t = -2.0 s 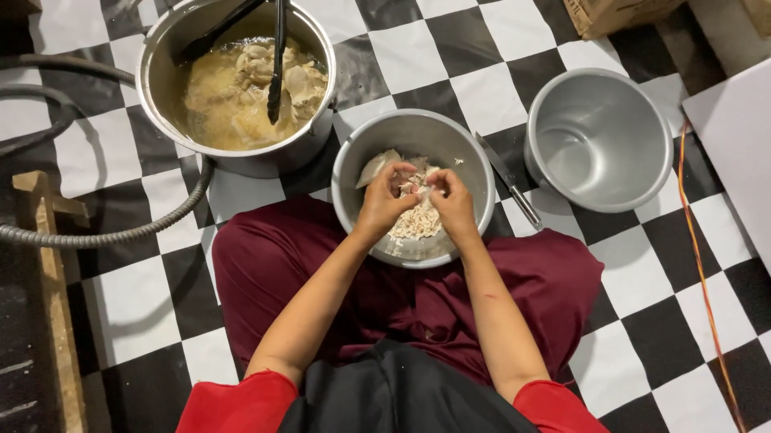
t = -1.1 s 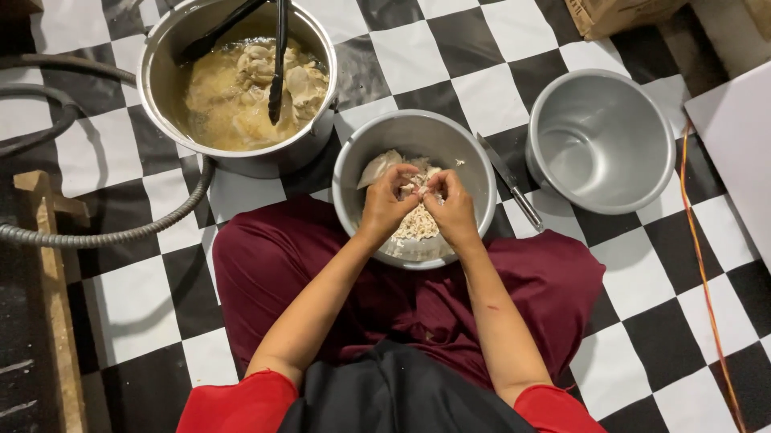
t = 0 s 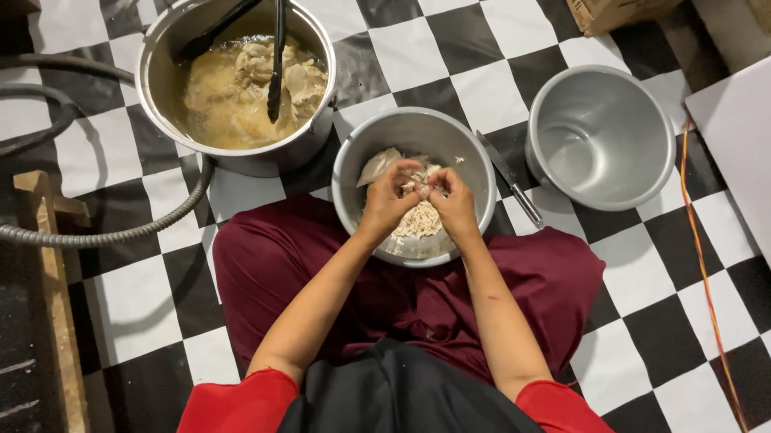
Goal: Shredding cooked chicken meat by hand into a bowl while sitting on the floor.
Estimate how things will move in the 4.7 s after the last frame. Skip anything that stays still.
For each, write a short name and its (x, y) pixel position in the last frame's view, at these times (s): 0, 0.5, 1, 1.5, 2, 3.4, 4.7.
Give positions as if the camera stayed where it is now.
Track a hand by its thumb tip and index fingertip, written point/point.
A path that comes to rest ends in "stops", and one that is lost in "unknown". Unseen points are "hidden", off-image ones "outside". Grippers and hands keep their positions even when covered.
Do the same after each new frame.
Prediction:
left hand: (426, 192)/(422, 163) (418, 194)/(415, 157) (412, 189)/(406, 155) (413, 188)/(403, 151) (408, 176)/(400, 156) (426, 193)/(423, 189) (414, 183)/(411, 180)
right hand: (427, 191)/(430, 181) (428, 194)/(426, 181) (428, 190)/(426, 182) (418, 195)/(424, 182) (429, 189)/(433, 179) (430, 196)/(434, 181) (418, 186)/(417, 173)

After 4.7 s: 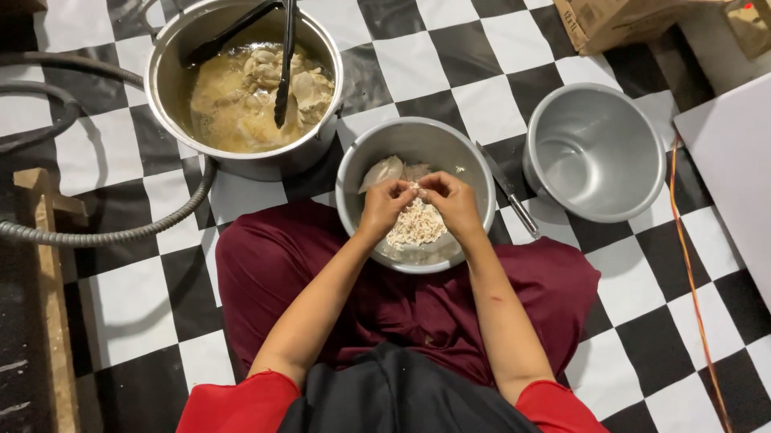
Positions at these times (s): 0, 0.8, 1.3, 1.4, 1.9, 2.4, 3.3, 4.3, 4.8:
left hand: (415, 190)/(412, 186) (423, 195)/(422, 185) (421, 196)/(419, 186) (422, 198)/(420, 183) (421, 193)/(418, 175) (427, 203)/(425, 184) stops
right hand: (420, 192)/(419, 180) (428, 200)/(429, 188) (439, 195)/(433, 190) (428, 200)/(427, 192) (443, 195)/(435, 191) (429, 201)/(427, 195) (436, 195)/(432, 193) (433, 202)/(431, 190) (437, 193)/(431, 187)

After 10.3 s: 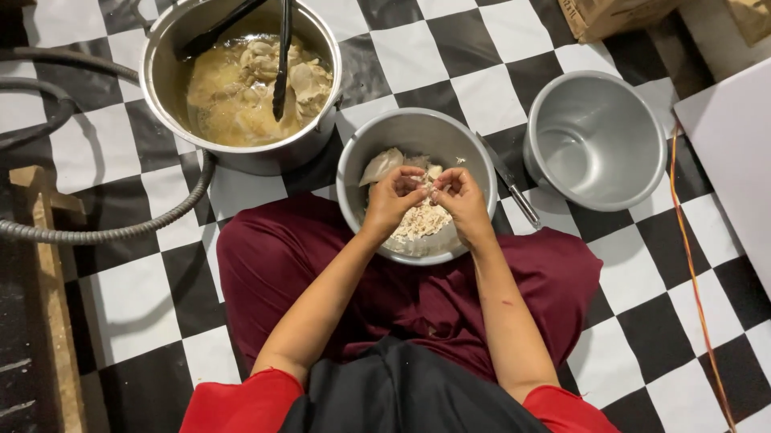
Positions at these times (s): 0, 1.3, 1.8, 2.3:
left hand: (427, 192)/(423, 172) (426, 187)/(423, 173) (432, 184)/(435, 168) (435, 191)/(439, 168)
right hand: (432, 195)/(440, 178) (442, 185)/(435, 180) stops

